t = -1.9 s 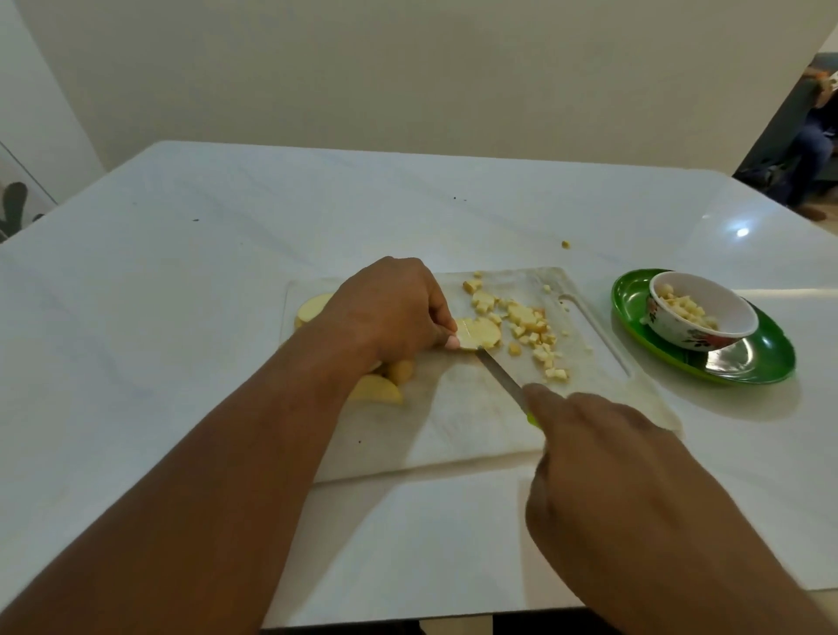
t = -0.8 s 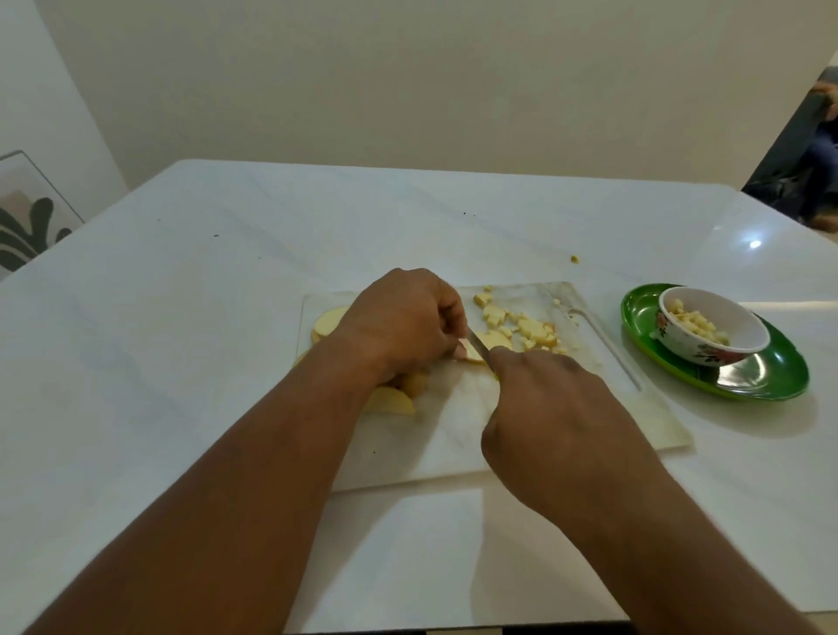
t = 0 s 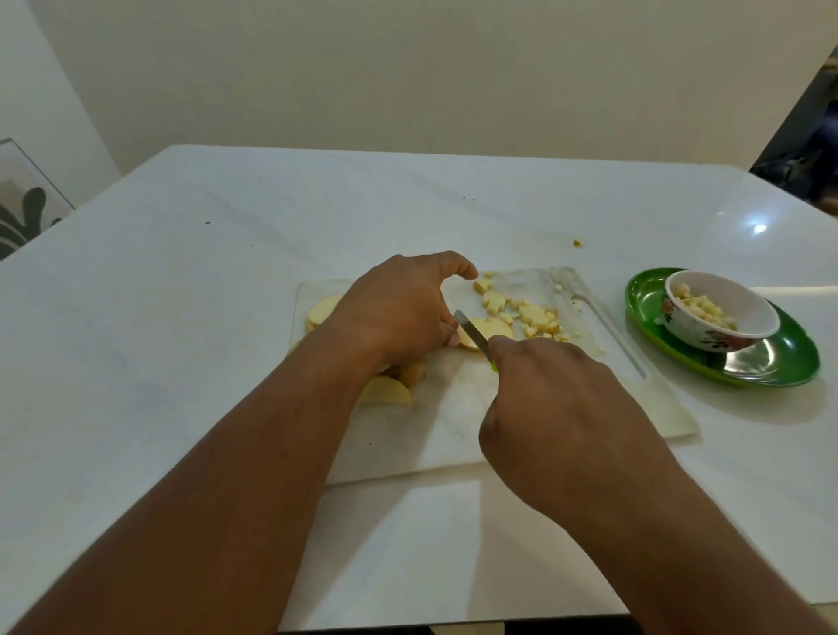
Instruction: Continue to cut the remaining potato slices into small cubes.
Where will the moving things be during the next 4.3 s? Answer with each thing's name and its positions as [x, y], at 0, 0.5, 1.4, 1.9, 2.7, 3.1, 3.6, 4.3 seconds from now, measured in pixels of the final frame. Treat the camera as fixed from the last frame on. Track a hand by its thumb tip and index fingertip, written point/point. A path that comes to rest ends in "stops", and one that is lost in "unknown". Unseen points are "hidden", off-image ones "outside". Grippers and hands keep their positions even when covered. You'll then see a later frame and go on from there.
green-handled knife: [486, 351] [518, 405] [473, 291] [491, 295] [485, 289] [471, 282] [476, 278] [533, 335]
scored potato slice: [487, 331] [485, 334] [481, 336] [481, 334] [473, 330] stops
left hand: [458, 333]/[475, 273] [461, 334]/[477, 282] [475, 348]/[459, 336] [474, 357]/[447, 301] [484, 362]/[457, 293] [485, 354]/[460, 301] [487, 359]/[456, 298] [449, 332]/[434, 326]
right hand: [507, 379]/[486, 356] [535, 442]/[498, 360] [485, 317]/[479, 313] [514, 342]/[519, 324] [505, 327]/[498, 315] [494, 311]/[487, 306] [501, 308]/[500, 305] [570, 357]/[543, 316]

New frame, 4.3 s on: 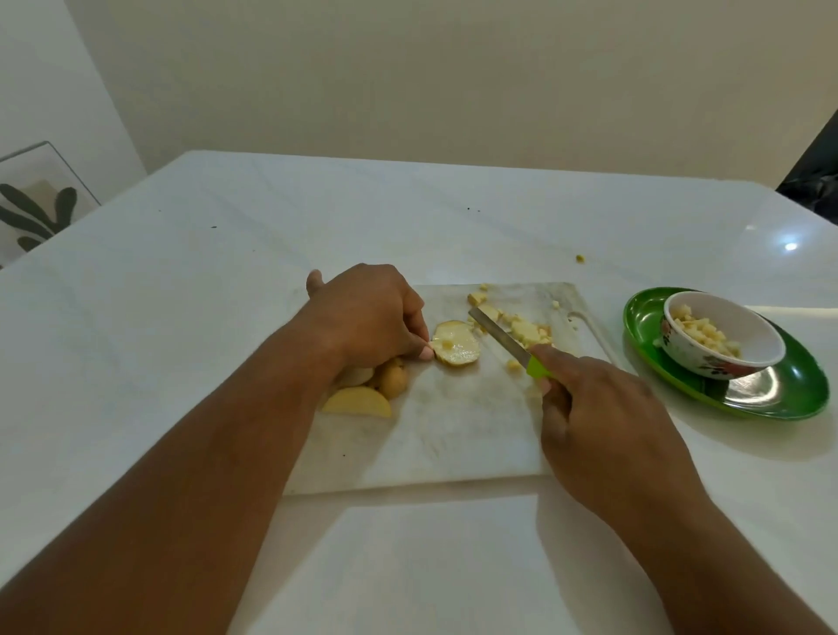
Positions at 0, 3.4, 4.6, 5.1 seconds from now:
green-handled knife: [519, 354] [469, 337] [479, 375] [456, 363]
left hand: [437, 346]/[421, 339] [444, 336]/[442, 240] [444, 328]/[448, 264] [438, 327]/[446, 266]
right hand: [554, 377]/[531, 334] [490, 359]/[475, 341] [505, 405]/[507, 382] [476, 402]/[466, 331]

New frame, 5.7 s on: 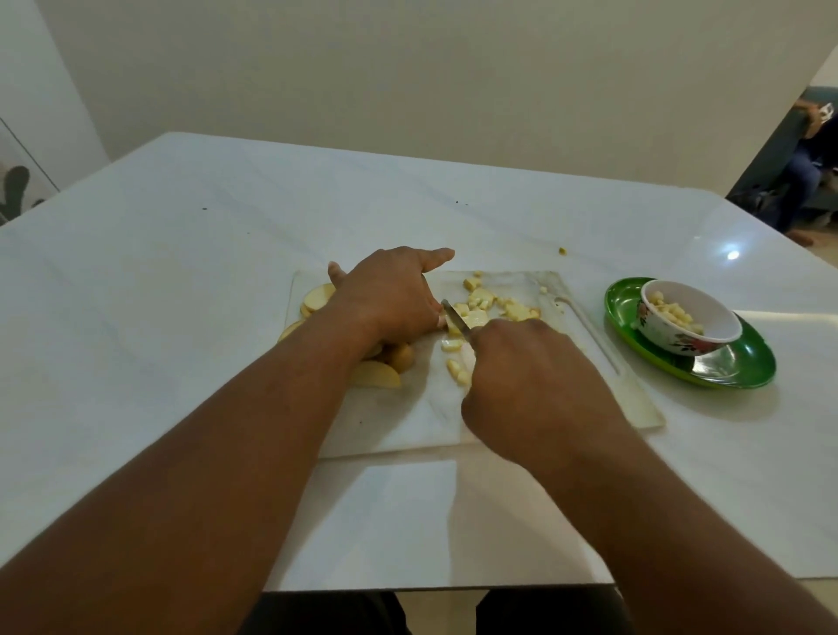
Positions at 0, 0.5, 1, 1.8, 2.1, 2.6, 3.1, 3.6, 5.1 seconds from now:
green-handled knife: [463, 329] [471, 319] [508, 350] [483, 348] [481, 348] [504, 402] [484, 332] [503, 316] [424, 230]
pile of diced potato: [515, 310] [515, 310] [515, 310] [515, 310] [515, 310] [515, 310] [512, 313] [515, 302] [540, 310]
left hand: [444, 310]/[450, 243] [440, 306]/[442, 216] [438, 304]/[449, 235] [439, 276]/[462, 243] [432, 277]/[456, 260] [424, 270]/[448, 258] [408, 240]/[416, 235] [369, 247]/[361, 261] [406, 275]/[406, 265]
right hand: [486, 369]/[472, 353] [489, 343]/[492, 338] [536, 379]/[511, 348] [501, 374]/[480, 307] [507, 382]/[483, 321] [530, 433]/[521, 346] [513, 366]/[501, 301] [531, 345]/[514, 292] [419, 255]/[421, 281]

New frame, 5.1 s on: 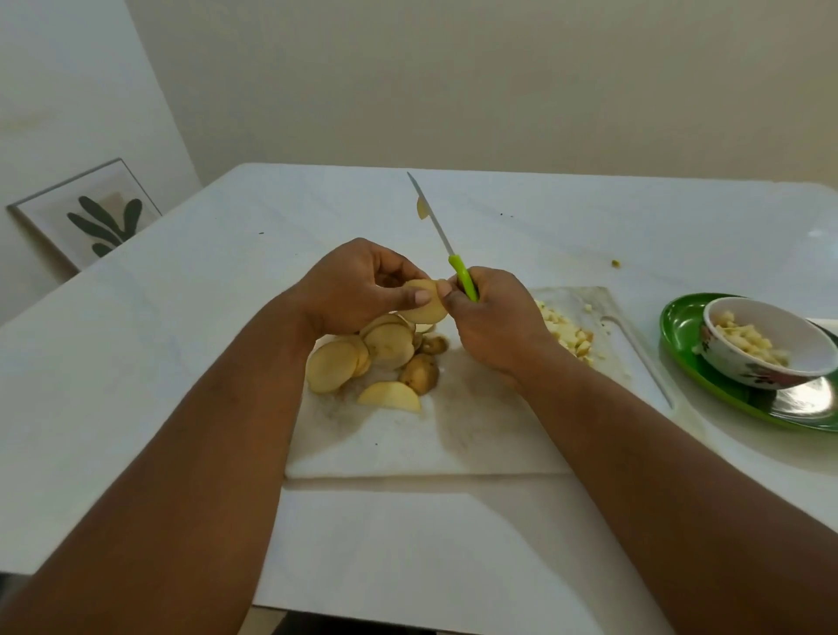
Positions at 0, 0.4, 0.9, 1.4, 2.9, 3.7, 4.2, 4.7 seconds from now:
green-handled knife: [449, 250] [446, 256] [450, 257] [494, 280] [591, 359] [526, 358] [556, 350] [536, 356]
round potato slice: [423, 301] [425, 299] [430, 303] [491, 329] [488, 349] [488, 349] [492, 349] [497, 351]
left hand: [430, 296]/[431, 285] [436, 292]/[418, 292] [427, 330]/[441, 291] [429, 322]/[424, 306] [500, 295]/[494, 294] [459, 334]/[458, 330] [504, 346]/[493, 326] [499, 362]/[492, 329]
right hand: [444, 275]/[447, 301] [439, 290]/[442, 295] [451, 301]/[449, 310] [506, 316]/[505, 319] [612, 374]/[602, 361] [558, 378]/[528, 330] [591, 381]/[562, 340] [562, 379]/[536, 335]

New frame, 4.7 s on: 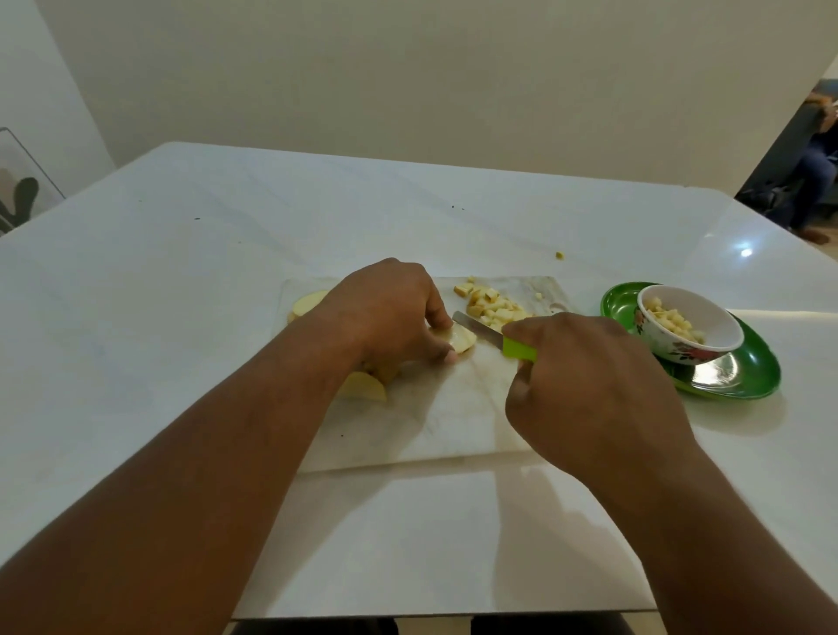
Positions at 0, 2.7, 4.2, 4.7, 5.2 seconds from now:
green-handled knife: [499, 340] hidden hidden hidden [559, 373]
round potato slice: [457, 338] [475, 347] [471, 348] [478, 349] [478, 347]
left hand: [460, 348]/[451, 317] [466, 354]/[462, 340] [458, 354]/[466, 291] [458, 348]/[476, 299] [455, 350]/[468, 320]

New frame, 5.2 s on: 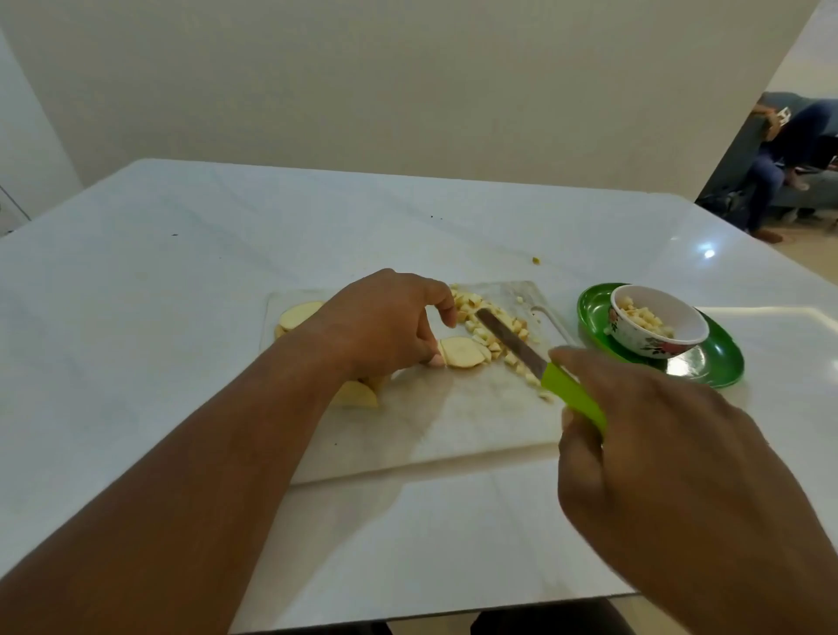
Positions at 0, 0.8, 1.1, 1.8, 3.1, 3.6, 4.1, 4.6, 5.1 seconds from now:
green-handled knife: [541, 369] [461, 309] [428, 298] [451, 297] [478, 350] [475, 369] [505, 402] [463, 365] [503, 406]
round potato slice: [462, 351] [459, 352] [442, 356] [452, 357] [450, 353] [449, 360] [448, 353] stops
left hand: [440, 355]/[452, 325] [445, 353]/[448, 340] [436, 361]/[447, 325] [465, 365]/[457, 336] [453, 360]/[438, 343] [450, 355]/[432, 350] [448, 357]/[438, 344] [453, 360]/[439, 346] [444, 355]/[438, 344]
right hand: [553, 401]/[525, 338] [490, 341]/[498, 350] [456, 334]/[456, 338] [473, 336]/[472, 343] [493, 363]/[476, 335] [488, 392]/[472, 370] [517, 440]/[506, 350] [484, 393]/[469, 342] [521, 451]/[506, 361]

